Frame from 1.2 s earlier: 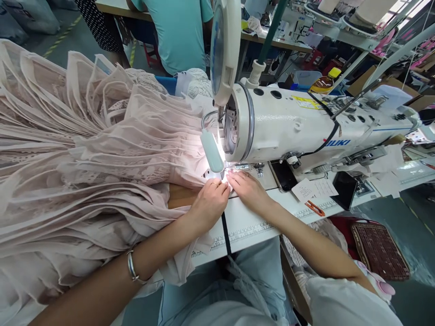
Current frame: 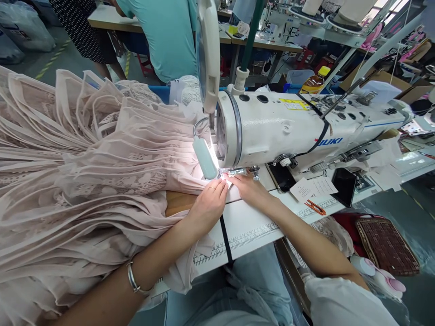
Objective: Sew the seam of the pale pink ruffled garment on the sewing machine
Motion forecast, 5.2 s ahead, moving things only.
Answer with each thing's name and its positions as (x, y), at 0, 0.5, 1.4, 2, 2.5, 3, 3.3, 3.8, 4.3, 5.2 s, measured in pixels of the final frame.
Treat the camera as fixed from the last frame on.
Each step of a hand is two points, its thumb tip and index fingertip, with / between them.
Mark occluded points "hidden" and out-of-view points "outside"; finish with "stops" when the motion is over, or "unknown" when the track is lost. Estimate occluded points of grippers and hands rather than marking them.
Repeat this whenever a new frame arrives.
pale pink lace garment piece: (150, 178) (148, 178) (146, 179) (142, 182) (142, 181) (146, 181) (148, 180) (147, 179) (142, 175) (144, 171)
left hand: (222, 194)/(229, 184) (222, 193)/(227, 183) (214, 189)/(215, 192) (220, 191)/(220, 194) (218, 191)/(218, 197) (209, 194)/(221, 189) (210, 191)/(221, 186) (216, 186)/(219, 183) (215, 184)/(216, 179) (216, 181)/(216, 174)
right hand: (238, 183)/(222, 177) (239, 184)/(223, 179) (238, 186)/(224, 184) (237, 185)/(227, 191) (236, 189)/(225, 194) (234, 189)/(223, 193) (237, 188)/(223, 190) (237, 186)/(221, 184) (238, 185)/(222, 178) (241, 183)/(227, 178)

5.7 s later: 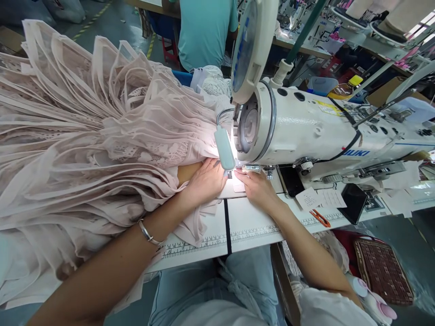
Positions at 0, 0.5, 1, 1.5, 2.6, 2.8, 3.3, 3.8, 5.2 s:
pale pink lace garment piece: hidden hidden hidden (133, 174) (133, 175) (142, 178) (149, 171) (149, 174) (168, 172)
left hand: (225, 175)/(226, 170) (225, 175)/(226, 170) (225, 175)/(226, 171) (219, 169)/(218, 167) (194, 225)/(184, 238) (164, 219)/(176, 223) (213, 212)/(226, 198) (167, 270)/(180, 279) (230, 194)/(236, 183)
right hand: (247, 182)/(233, 173) (240, 181)/(233, 172) (238, 181)/(233, 174) (249, 180)/(238, 177) (199, 222)/(194, 211) (225, 209)/(233, 214) (239, 218)/(245, 217) (210, 193)/(208, 196) (253, 176)/(254, 171)

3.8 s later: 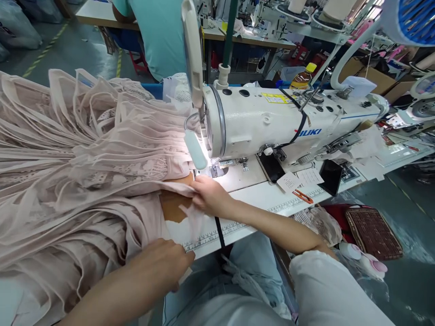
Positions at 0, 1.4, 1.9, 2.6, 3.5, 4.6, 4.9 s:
pale pink lace garment piece: (133, 189) (152, 183) (136, 186) (139, 186) stops
left hand: (165, 275)/(179, 281) (214, 192)/(220, 181) (211, 193)/(218, 184) (211, 196)/(221, 184) (214, 190)/(218, 189) (215, 188)/(221, 179) (215, 188)/(221, 178)
right hand: (195, 195)/(193, 198) (236, 171)/(237, 166) (231, 182)/(229, 184) (223, 175)/(224, 180) (225, 179)/(217, 179) (235, 177)/(215, 173) (234, 176)/(215, 172)

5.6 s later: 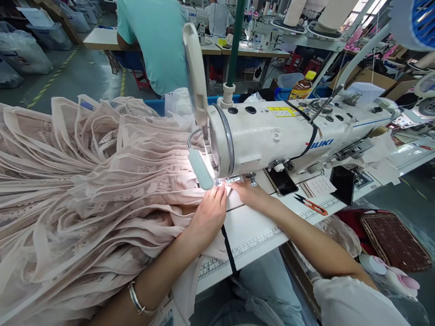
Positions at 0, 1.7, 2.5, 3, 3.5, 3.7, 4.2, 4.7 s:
pale pink lace garment piece: (139, 199) hidden hidden (148, 191) (147, 186) (146, 188) (143, 188) (143, 188)

